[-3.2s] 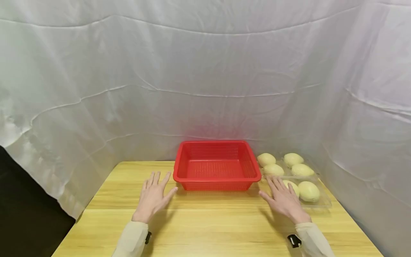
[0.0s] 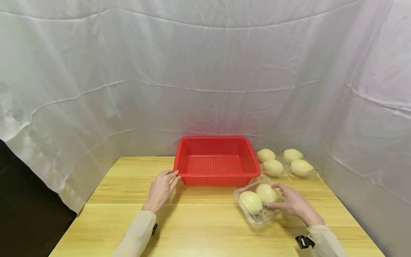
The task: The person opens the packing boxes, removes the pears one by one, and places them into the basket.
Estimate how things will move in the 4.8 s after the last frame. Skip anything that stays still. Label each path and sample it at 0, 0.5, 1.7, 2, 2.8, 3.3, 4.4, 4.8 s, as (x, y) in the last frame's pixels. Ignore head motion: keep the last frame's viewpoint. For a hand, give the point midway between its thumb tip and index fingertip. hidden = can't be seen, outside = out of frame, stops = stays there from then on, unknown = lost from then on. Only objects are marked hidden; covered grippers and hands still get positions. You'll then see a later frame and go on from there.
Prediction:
clear plastic clamshell box: (260, 202) (248, 207) (223, 209) (221, 209) (221, 208) stops
pale yellow pear: (250, 202) (239, 208) (219, 215) (218, 215) (215, 216) (212, 215) stops
pale yellow pear: (266, 194) (254, 198) (220, 196) (218, 196) (215, 195) stops
left hand: (181, 175) (181, 175) (181, 175) (180, 175) (200, 204) (204, 212) (204, 221) (204, 218)
right hand: (270, 196) (258, 200) (232, 195) (225, 204) (212, 215) (207, 215) stops

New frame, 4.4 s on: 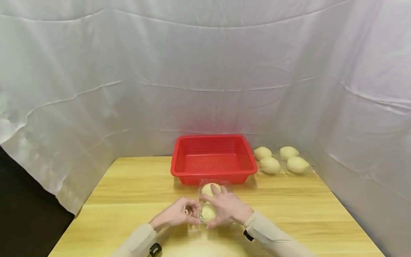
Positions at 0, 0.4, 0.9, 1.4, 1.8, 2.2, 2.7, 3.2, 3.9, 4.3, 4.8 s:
left hand: (202, 219) (202, 216) (199, 192) (203, 186) (201, 187) (201, 187) (201, 187) (201, 186) (202, 186) (202, 184) (201, 190)

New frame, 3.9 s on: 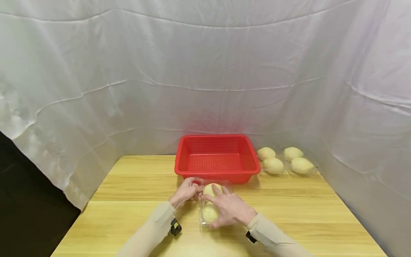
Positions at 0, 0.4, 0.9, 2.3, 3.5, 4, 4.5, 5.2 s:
clear plastic clamshell box: (218, 204) (217, 204) (218, 204) (225, 207) (231, 207) stops
left hand: (205, 185) (205, 183) (204, 189) (204, 190) (205, 188) (205, 188) (214, 201) (220, 208)
right hand: (206, 212) (207, 212) (207, 211) (257, 190) (264, 196) (255, 191) (246, 174) (242, 172)

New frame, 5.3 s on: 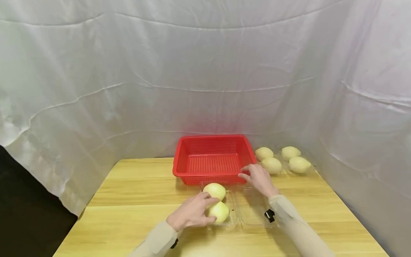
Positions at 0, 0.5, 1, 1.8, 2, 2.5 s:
pale yellow pear: (218, 212) (219, 211) (218, 211) (218, 208) (218, 206) (210, 190)
left hand: (220, 210) (224, 210) (224, 212) (224, 208) (223, 205) (215, 190)

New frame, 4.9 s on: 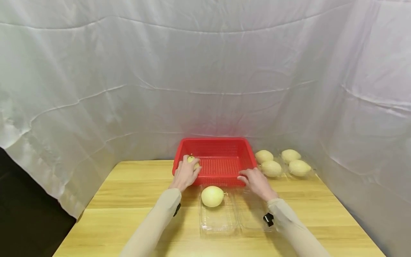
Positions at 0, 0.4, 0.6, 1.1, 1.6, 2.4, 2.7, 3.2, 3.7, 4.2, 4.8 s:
pale yellow pear: (192, 163) (192, 166) hidden hidden hidden hidden hidden hidden (191, 173) stops
left hand: (202, 164) (202, 167) (202, 167) (202, 167) (200, 170) (199, 171) (199, 170) (199, 169) (194, 169) (183, 168) (178, 169)
right hand: (240, 176) (239, 176) (239, 176) (240, 176) (240, 176) (240, 177) (240, 177) (240, 177) (242, 176) (238, 182) (224, 192)

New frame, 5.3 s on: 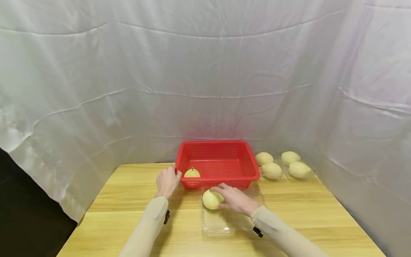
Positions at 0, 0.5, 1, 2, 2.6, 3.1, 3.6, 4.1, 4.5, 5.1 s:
pale yellow pear: (213, 199) (212, 199) (212, 199) (212, 200) (211, 201) (214, 197) (212, 186) (211, 173) (210, 167) (209, 169)
right hand: (214, 198) (212, 199) (212, 201) (212, 200) (212, 202) (215, 198) (212, 186) (209, 172) (208, 165) (207, 168)

